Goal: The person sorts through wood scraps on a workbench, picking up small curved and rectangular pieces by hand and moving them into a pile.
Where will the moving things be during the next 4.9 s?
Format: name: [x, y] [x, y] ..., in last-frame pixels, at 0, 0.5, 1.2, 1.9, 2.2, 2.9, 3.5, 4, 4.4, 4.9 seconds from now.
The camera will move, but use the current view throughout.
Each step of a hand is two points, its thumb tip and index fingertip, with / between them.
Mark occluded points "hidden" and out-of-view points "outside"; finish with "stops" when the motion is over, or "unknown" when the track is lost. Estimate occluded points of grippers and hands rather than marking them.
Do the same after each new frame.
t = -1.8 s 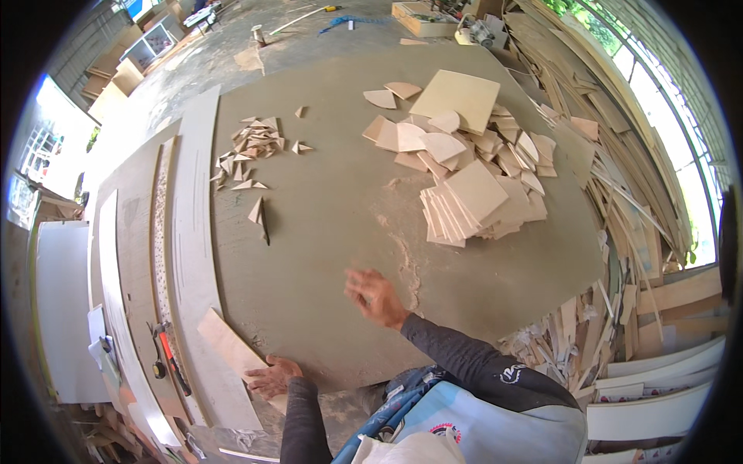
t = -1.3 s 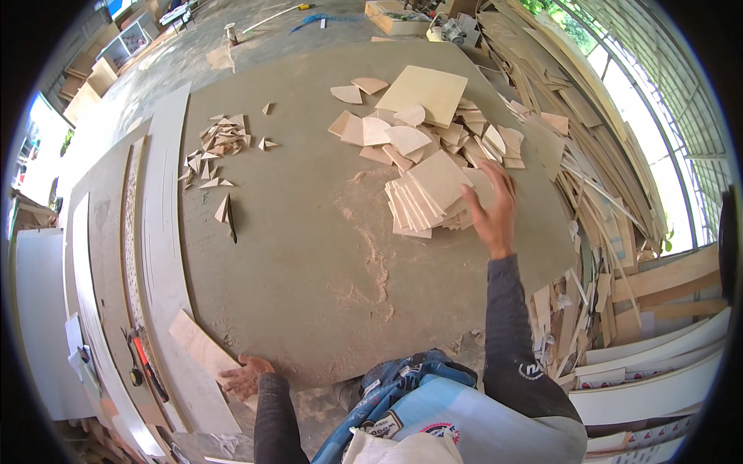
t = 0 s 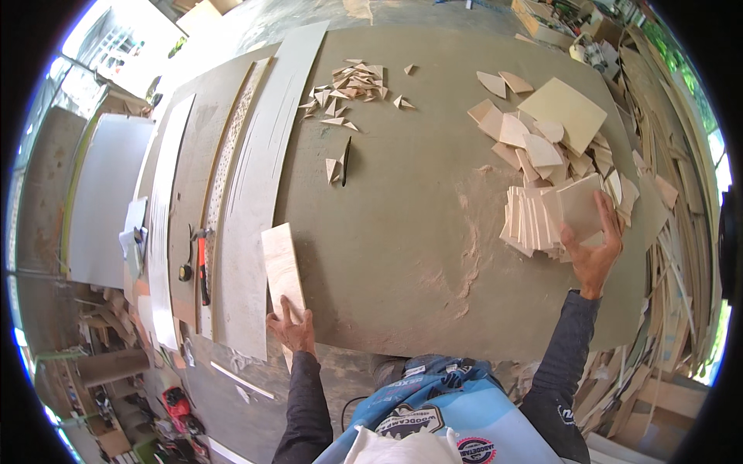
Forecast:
square plywood piece: [580, 206] [597, 265] [598, 289] [572, 257] [461, 247] [392, 239] [385, 214] [368, 206] [361, 199] [361, 199]
long plywood plank: [284, 284] [295, 223] [284, 156] [261, 422] [245, 364] [267, 276] [267, 277] [266, 275] hidden hidden
small triangular wood offcut: [332, 169] [332, 169] [338, 115] stops
left hand: [308, 314]/[283, 298] [302, 256]/[289, 229] [292, 180]/[276, 158] [265, 447]/[256, 420] [246, 409]/[229, 376] [294, 282]/[265, 284] stops
right hand: [567, 227]/[596, 193] [577, 279]/[610, 257] [580, 298]/[610, 284] [552, 281]/[585, 245] [455, 268]/[474, 229] [405, 249]/[402, 226] [388, 217]/[415, 193] [377, 227]/[380, 197] [374, 218]/[370, 188] [375, 217]/[369, 187]

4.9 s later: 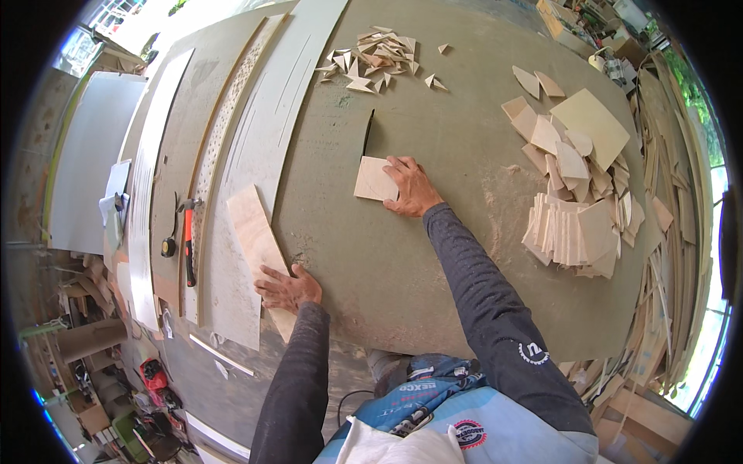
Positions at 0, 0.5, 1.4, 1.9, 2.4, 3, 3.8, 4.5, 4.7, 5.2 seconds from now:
right hand: [390, 202]/[387, 168] [390, 200]/[388, 168] [388, 199]/[386, 166] [386, 197]/[386, 165] [383, 197]/[386, 164] [381, 195]/[385, 164] [380, 197]/[383, 167] [377, 194]/[383, 165] stops

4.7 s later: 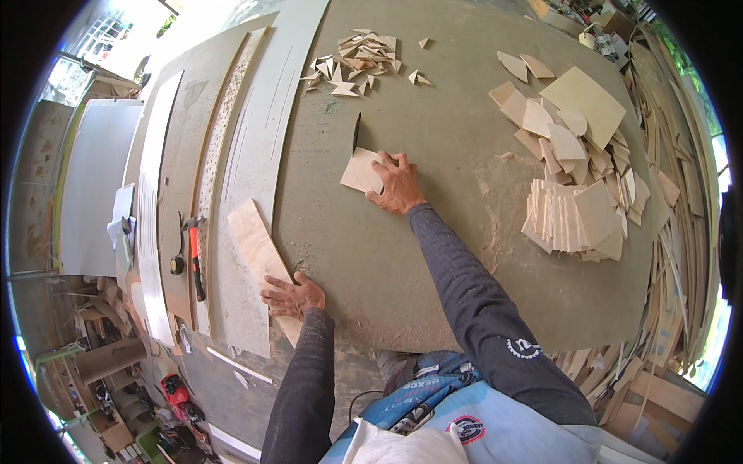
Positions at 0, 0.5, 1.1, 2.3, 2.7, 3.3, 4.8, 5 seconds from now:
square plywood piece: [365, 172] [363, 170] [363, 170] [362, 165] [364, 158] [375, 135] [370, 167] [370, 166]
right hand: [373, 195]/[376, 166] [370, 195]/[375, 166] [370, 195]/[376, 166] [369, 189]/[375, 161] [369, 181]/[375, 154] [377, 158]/[386, 131] [381, 195]/[377, 163] [380, 195]/[377, 164]

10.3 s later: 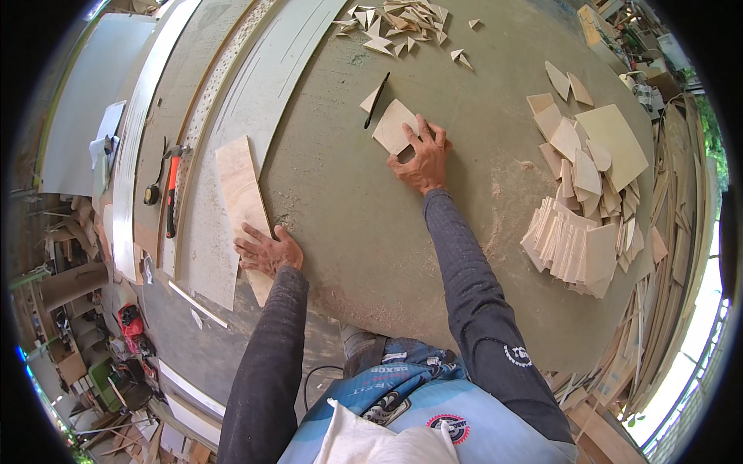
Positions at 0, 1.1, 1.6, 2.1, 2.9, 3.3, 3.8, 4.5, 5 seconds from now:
right hand: [396, 159]/[405, 128] [394, 160]/[403, 128] [388, 162]/[393, 129] [385, 160]/[392, 128] [385, 161]/[391, 130] [383, 161]/[390, 129] stops

